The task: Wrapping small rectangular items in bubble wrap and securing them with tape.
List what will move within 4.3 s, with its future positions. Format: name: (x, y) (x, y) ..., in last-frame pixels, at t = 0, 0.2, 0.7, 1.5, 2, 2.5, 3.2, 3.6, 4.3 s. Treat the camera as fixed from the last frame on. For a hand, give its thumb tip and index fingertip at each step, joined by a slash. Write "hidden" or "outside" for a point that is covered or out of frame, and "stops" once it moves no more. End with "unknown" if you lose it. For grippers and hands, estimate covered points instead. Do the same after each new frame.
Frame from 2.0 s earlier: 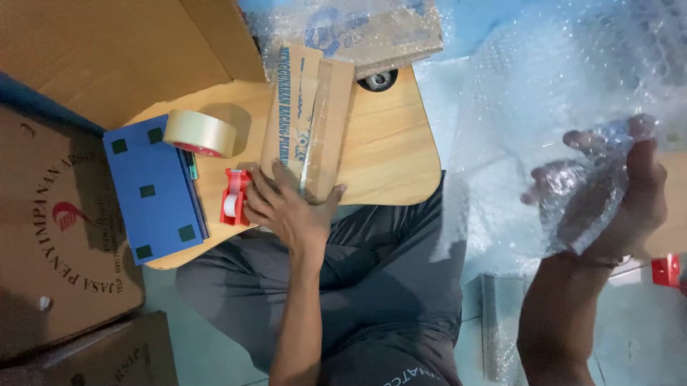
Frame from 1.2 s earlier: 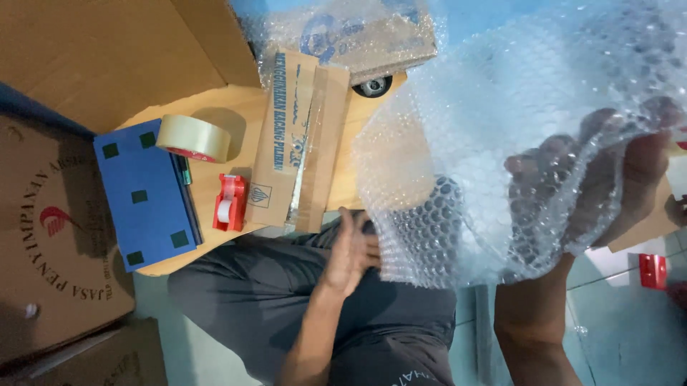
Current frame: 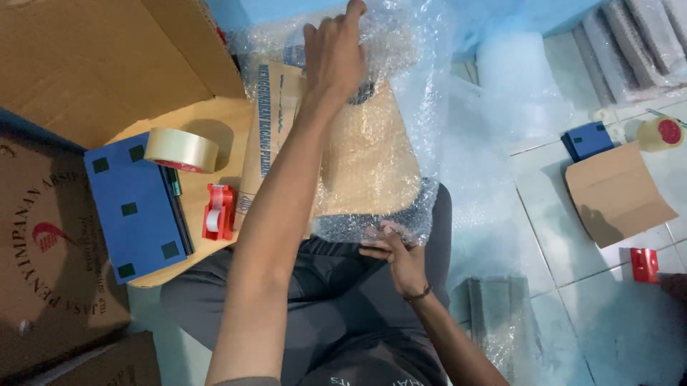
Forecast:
flat cardboard package with blue print: (282, 148) (282, 148) (283, 152) (212, 147) (170, 180) (192, 201) (228, 201) (243, 207) (232, 229)
bubble wrap sheet: (376, 123) (367, 127) (365, 133) (382, 131) hidden hidden (349, 140) (352, 154) (348, 172)
left hand: (354, 46)/(362, 7) (380, 82)/(362, 29) (322, 182)/(250, 127) (288, 203)/(165, 135) (267, 240)/(135, 173) (268, 267)/(156, 187) (281, 263)/(185, 186) (287, 264)/(199, 189) (275, 300)/(186, 217)
right hand: (390, 231)/(380, 223) (383, 227)/(376, 217) (372, 218)/(376, 216) (408, 191)/(399, 175) unknown

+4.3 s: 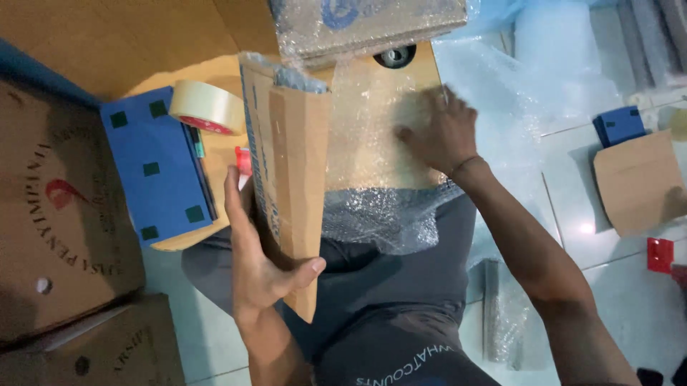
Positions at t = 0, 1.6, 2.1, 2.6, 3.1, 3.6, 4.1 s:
flat cardboard package with blue print: (289, 177) (310, 187) (307, 191) (412, 129) (387, 143) (379, 147) (392, 147)
bubble wrap sheet: (386, 145) (374, 69) (385, 81) stops
left hand: (317, 260)/(234, 169) (331, 250)/(262, 168) (332, 260)/(261, 176) (376, 209)/(369, 108) (364, 191)/(390, 120) (353, 188)/(382, 125) (363, 188)/(399, 125)
right hand: (402, 130)/(434, 88) outside (411, 113)/(434, 64) (390, 208)/(399, 171) (417, 198)/(430, 188) (433, 195)/(436, 195) (435, 196)/(436, 196)

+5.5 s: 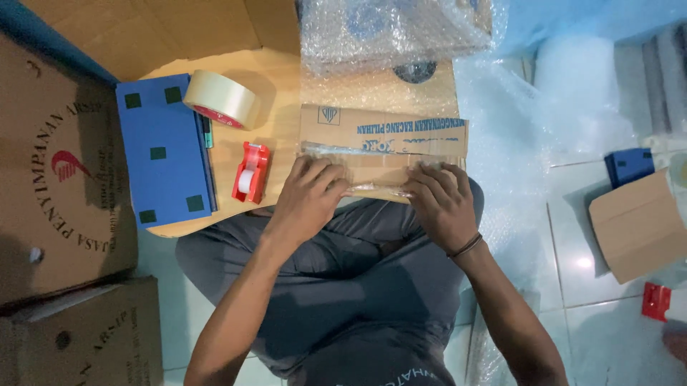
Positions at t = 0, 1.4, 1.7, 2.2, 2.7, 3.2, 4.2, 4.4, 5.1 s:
small red tape dispenser: (251, 173) (251, 173) (251, 173) (251, 173) (251, 173) (251, 173) (298, 241) (318, 249) (309, 246)
left hand: (346, 186)/(345, 187) (343, 173)/(344, 167) (341, 167)/(335, 159) (360, 171)/(348, 169) (351, 172)/(339, 171) (336, 188)/(323, 172) (285, 260)/(281, 237) (301, 267)/(312, 249) (281, 250)/(307, 239)
right hand: (404, 188)/(405, 185) (410, 172)/(416, 171) (408, 154)/(411, 150) (419, 144)/(423, 131) (359, 214)/(372, 182) (389, 184)/(409, 145) (339, 261)/(333, 223) (325, 261)/(318, 233) (326, 250)/(328, 247)

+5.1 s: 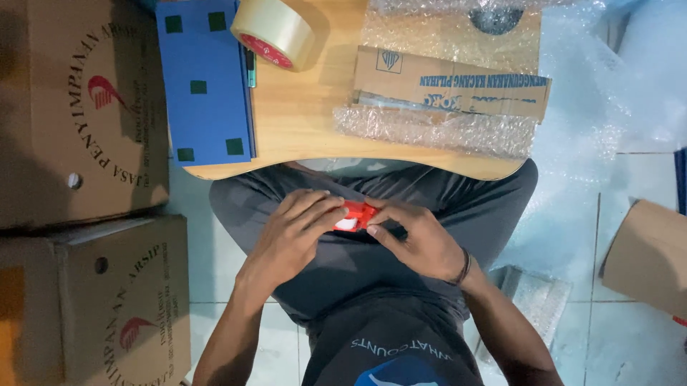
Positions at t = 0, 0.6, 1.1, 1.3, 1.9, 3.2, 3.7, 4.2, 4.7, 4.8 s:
small red tape dispenser: (349, 217) (355, 211) (358, 210) (360, 211) (367, 219) (296, 122) (316, 129) stops
small piece of clear tape: hidden (390, 224) (391, 223) (392, 222) (403, 229) (427, 221) (414, 218) (427, 216) (461, 154) (462, 150)
left hand: (321, 216)/(351, 210) (328, 209)/(349, 198) (334, 210)/(349, 196) (336, 211)/(351, 197) (344, 222)/(356, 206) (298, 146)/(277, 120) (421, 212)/(415, 184) (434, 192)/(439, 202) (454, 163)/(451, 162) (456, 162)/(457, 153)
right hand: (370, 226)/(370, 222) (402, 222)/(404, 232) (399, 221)/(409, 233) (399, 223)/(411, 234) (399, 229)/(415, 238) (426, 234)/(427, 228) (417, 231)/(417, 224) (430, 223)/(442, 194) (460, 147)/(486, 105) (462, 143)/(486, 103)

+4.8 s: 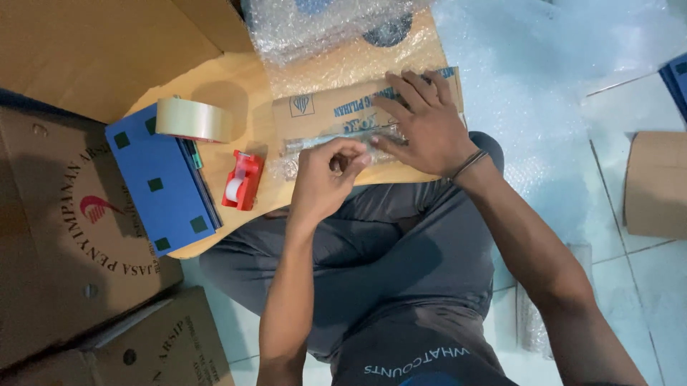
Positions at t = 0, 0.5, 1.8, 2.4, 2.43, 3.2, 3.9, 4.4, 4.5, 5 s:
bubble wrap sheet: (354, 69) (354, 69) (354, 69) (354, 69) (354, 69) (354, 69) (354, 69) (354, 69) (354, 69) (372, 50)
small piece of clear tape: (367, 150) (370, 136) (370, 135) (368, 137) (368, 137) (368, 136) hidden hidden hidden hidden
left hand: (366, 163)/(364, 154) (365, 154)/(368, 138) (362, 145)/(364, 153) (365, 148)/(372, 149) (365, 148)/(372, 147) (366, 155)/(375, 137) (368, 153)/(362, 145) (370, 176)/(361, 145) (366, 177)/(360, 145) (322, 108)/(285, 85)
right hand: (375, 140)/(379, 95) (381, 130)/(379, 98) (372, 151)/(383, 105) (372, 152)/(383, 105) (372, 153)/(383, 105) (373, 153)/(384, 107) (370, 156)/(382, 109) (376, 142)/(380, 103) (377, 141)/(379, 103) (445, 13)/outside

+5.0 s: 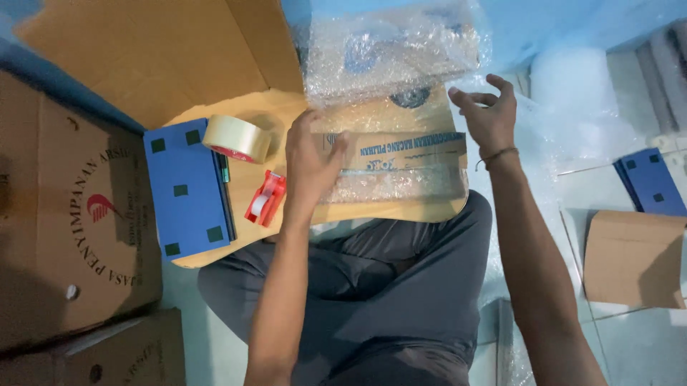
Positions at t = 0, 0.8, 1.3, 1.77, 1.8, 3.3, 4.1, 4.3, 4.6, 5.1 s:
bubble wrap sheet: (389, 107) (383, 127) (382, 180) (381, 175) (381, 175) (391, 165) (399, 161) (390, 166) (381, 164) (378, 166)
left hand: (350, 140)/(321, 116) (326, 153)/(322, 143) (308, 212)/(311, 210) (319, 232)/(329, 210) (329, 231)/(338, 208) (366, 168)/(360, 148) (362, 163)/(364, 129) (358, 161)/(360, 131) (352, 153)/(355, 133) (353, 171)/(362, 142)
right hand: (455, 90)/(491, 79) (464, 168)/(469, 153) (460, 214)/(456, 214) (437, 208)/(445, 196) (431, 206)/(438, 191) (434, 174)/(431, 146) (435, 157)/(442, 131) (421, 154)/(427, 133) (406, 146)/(403, 126) (401, 158)/(378, 132)

